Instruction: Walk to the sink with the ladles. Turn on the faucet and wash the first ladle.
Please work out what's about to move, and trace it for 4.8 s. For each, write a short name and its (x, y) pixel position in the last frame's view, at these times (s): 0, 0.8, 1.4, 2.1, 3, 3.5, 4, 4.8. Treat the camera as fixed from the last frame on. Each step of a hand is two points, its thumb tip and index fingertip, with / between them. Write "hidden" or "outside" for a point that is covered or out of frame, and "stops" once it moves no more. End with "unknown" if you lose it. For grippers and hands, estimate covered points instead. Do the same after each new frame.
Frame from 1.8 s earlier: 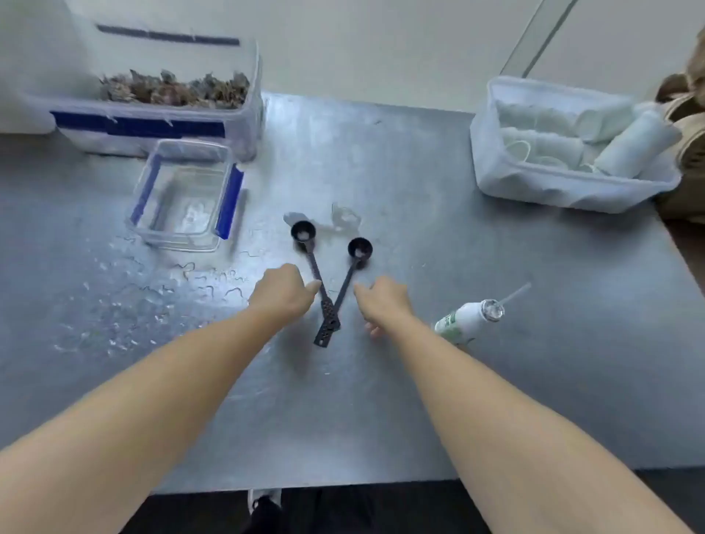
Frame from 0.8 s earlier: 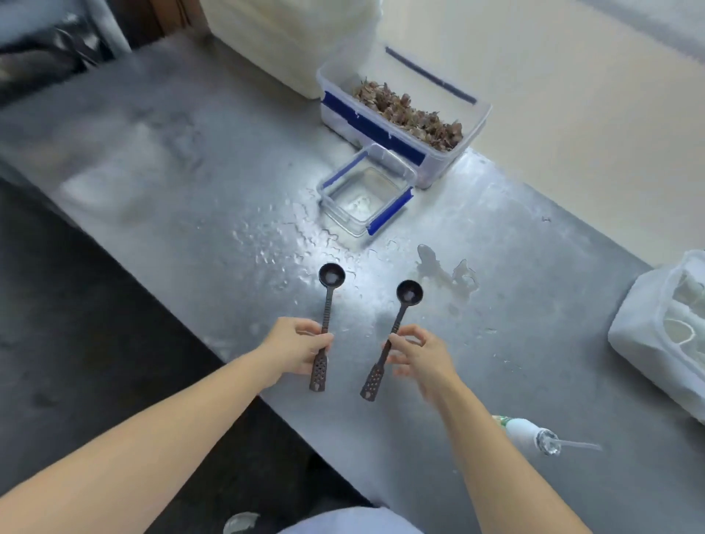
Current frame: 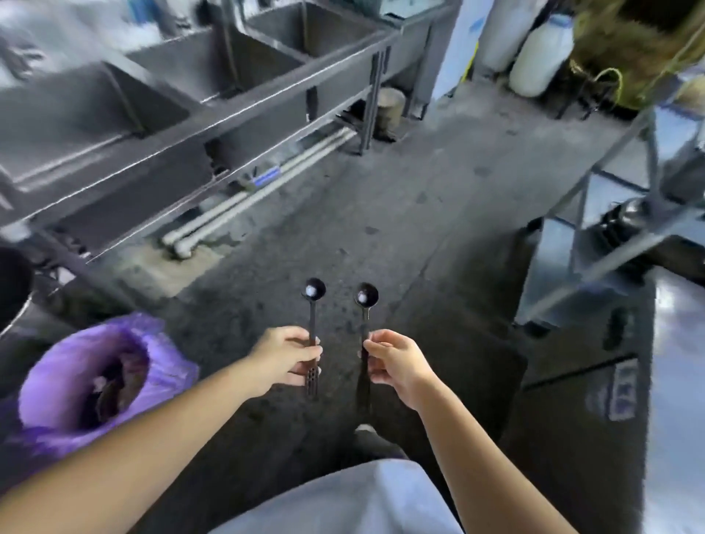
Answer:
dark brown long-handled ladle: (313, 336) (225, 209) (164, 124) (132, 76) (114, 85) (78, 88) (71, 95) (80, 102)
dark brown long-handled ladle: (365, 347) (261, 201) (194, 124) (168, 79) (174, 88) stops
left hand: (321, 350)/(318, 347) (234, 213)/(232, 217) (173, 129)/(171, 128) (144, 83)/(139, 74) (110, 86)/(121, 87) (66, 82)/(74, 82) (60, 89)/(72, 91) (67, 96)/(79, 98)
right hand: (366, 347)/(365, 347) (263, 202)/(260, 201) (195, 123)/(190, 127) (171, 81)/(166, 80) (178, 83)/(175, 84) (41, 23)/(56, 35) (47, 45)/(38, 38) (48, 39)/(40, 32)

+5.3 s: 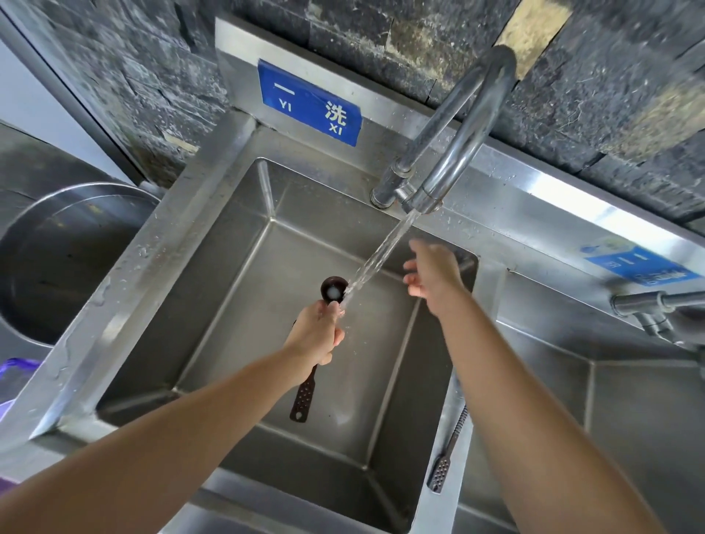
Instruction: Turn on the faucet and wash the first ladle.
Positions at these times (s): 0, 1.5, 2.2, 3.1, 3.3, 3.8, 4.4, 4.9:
dark brown long-handled ladle: (316, 349) (376, 357) (372, 346) (417, 354) (362, 346) (396, 336) (371, 330) (389, 321)
left hand: (333, 302)/(343, 314) (355, 296)/(364, 302) (379, 272)/(392, 269) (360, 299)/(376, 308) (380, 271)/(389, 275) (372, 259)/(386, 260) (372, 182)/(365, 230) (412, 206)/(395, 220)
right hand: (410, 245)/(407, 255) (362, 336)/(369, 377) (365, 316)/(363, 351) (402, 330)/(409, 368) (350, 324)/(345, 359) (383, 309)/(394, 348) (364, 291)/(381, 341) (383, 282)/(399, 324)

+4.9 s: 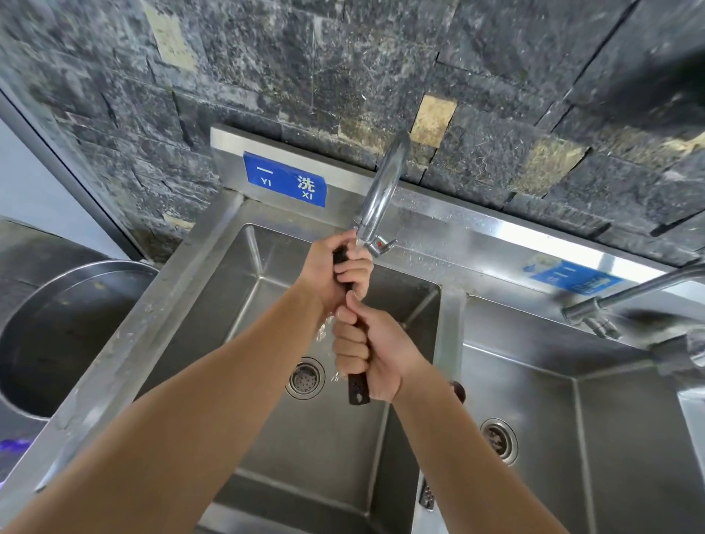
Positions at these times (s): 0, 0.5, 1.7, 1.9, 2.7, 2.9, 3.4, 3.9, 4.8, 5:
dark brown long-handled ladle: (351, 325) (343, 301) (293, 244) (311, 249) (326, 250) (327, 264) (351, 271) (344, 285) (338, 324) (340, 320)
left hand: (361, 239)/(349, 249) (358, 258)/(344, 268) (305, 230)/(297, 242) (322, 233)/(317, 245) (343, 266)/(358, 276) (334, 266)/(355, 280) (363, 268)/(378, 274) (348, 261)/(344, 300) (351, 291)/(352, 319) (350, 285)/(354, 312)
right hand: (342, 294)/(355, 321) (355, 304)/(350, 326) (345, 294)/(336, 313) (337, 300)/(329, 295) (334, 291)/(325, 286) (336, 286)/(324, 297) (352, 314)/(350, 329) (347, 264)/(323, 282) (349, 268)/(336, 277) (356, 264)/(340, 267)

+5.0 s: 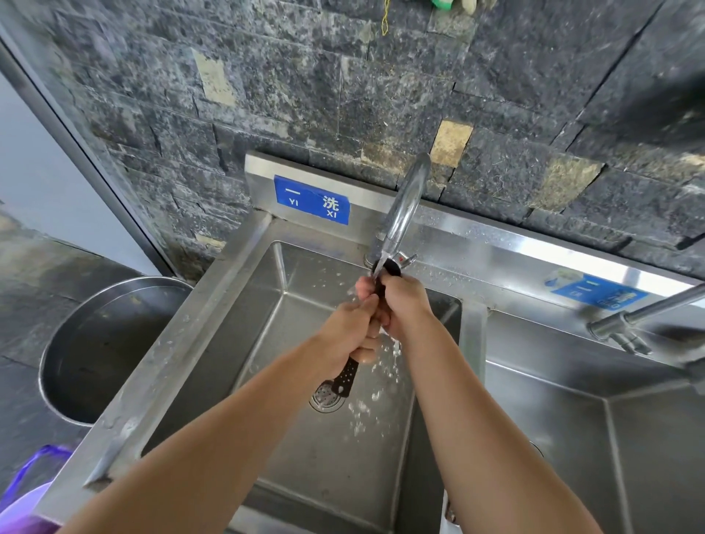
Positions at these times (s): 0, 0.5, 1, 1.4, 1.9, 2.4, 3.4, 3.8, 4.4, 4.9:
dark brown long-handled ladle: (366, 328) (350, 320) (345, 348) (344, 338) (357, 329) (373, 342) (374, 337) (358, 316) (166, 327) (167, 337)
left hand: (375, 295)/(380, 319) (354, 301)/(355, 322) (366, 318)/(364, 346) (359, 314)/(367, 336) (365, 277)/(373, 298) (376, 271)/(399, 304) (376, 291)/(381, 284) (365, 314)/(399, 282) (180, 301)/(190, 284) (165, 333)/(173, 319)
right hand: (380, 276)/(365, 279) (365, 278)/(360, 268) (365, 296)/(361, 281) (362, 296)/(360, 285) (361, 291)/(356, 294) (367, 357)/(387, 335) (366, 356)/(370, 350) (347, 325)/(348, 313) (163, 349)/(164, 344) (161, 355)/(165, 350)

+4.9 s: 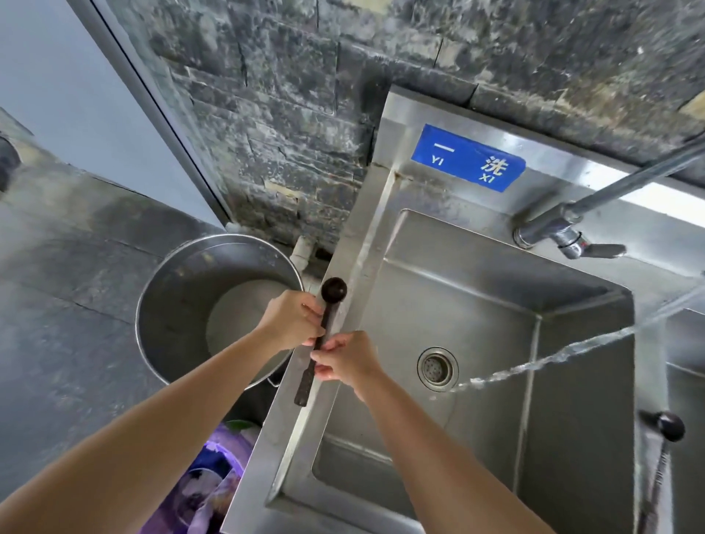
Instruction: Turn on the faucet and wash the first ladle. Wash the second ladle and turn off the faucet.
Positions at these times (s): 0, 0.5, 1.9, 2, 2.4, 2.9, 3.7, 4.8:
dark brown long-handled ladle: (659, 477) (659, 477) (605, 457) (579, 444) (544, 435) (577, 419) (583, 406) (621, 370)
left hand: (313, 336)/(322, 321) (317, 319)/(318, 306) (536, 356)/(545, 352) (519, 355)/(529, 355) (537, 367)/(540, 371) (561, 347)/(563, 366) (580, 326)/(599, 339) (584, 328)/(610, 327)
right hand: (312, 362)/(319, 357) (350, 359)/(356, 367) (603, 441)/(623, 458) (580, 430)/(592, 440) (552, 423)/(566, 437) (566, 398)/(568, 419) (588, 359)/(607, 402) (612, 353)/(615, 388)

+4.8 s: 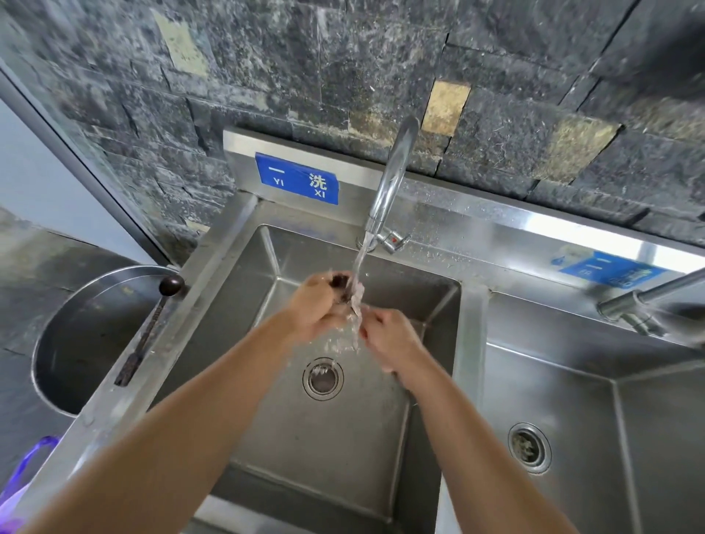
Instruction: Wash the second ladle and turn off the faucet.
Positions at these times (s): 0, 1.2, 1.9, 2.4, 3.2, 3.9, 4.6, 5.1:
dark brown long-handled ladle: (378, 327) (391, 288) (332, 302) (352, 300) (363, 306) (386, 349) (385, 340) (362, 338)
chrome faucet lever handle: (397, 242) (397, 242) (397, 242) (397, 242) (397, 242) (397, 242) (391, 236) (388, 230)
left hand: (349, 294)/(362, 290) (351, 310)/(354, 322) (282, 320)/(294, 312) (301, 324)/(308, 311) (312, 295)/(326, 297) (329, 320)/(343, 308) (338, 296)/(340, 290) (396, 240)/(381, 296)
right hand: (359, 309)/(353, 336) (361, 305)/(352, 311) (345, 302)/(344, 305) (334, 297)/(332, 295) (399, 308)/(399, 308) (416, 260)/(419, 265) (381, 222)/(380, 226) (342, 300)/(342, 329)

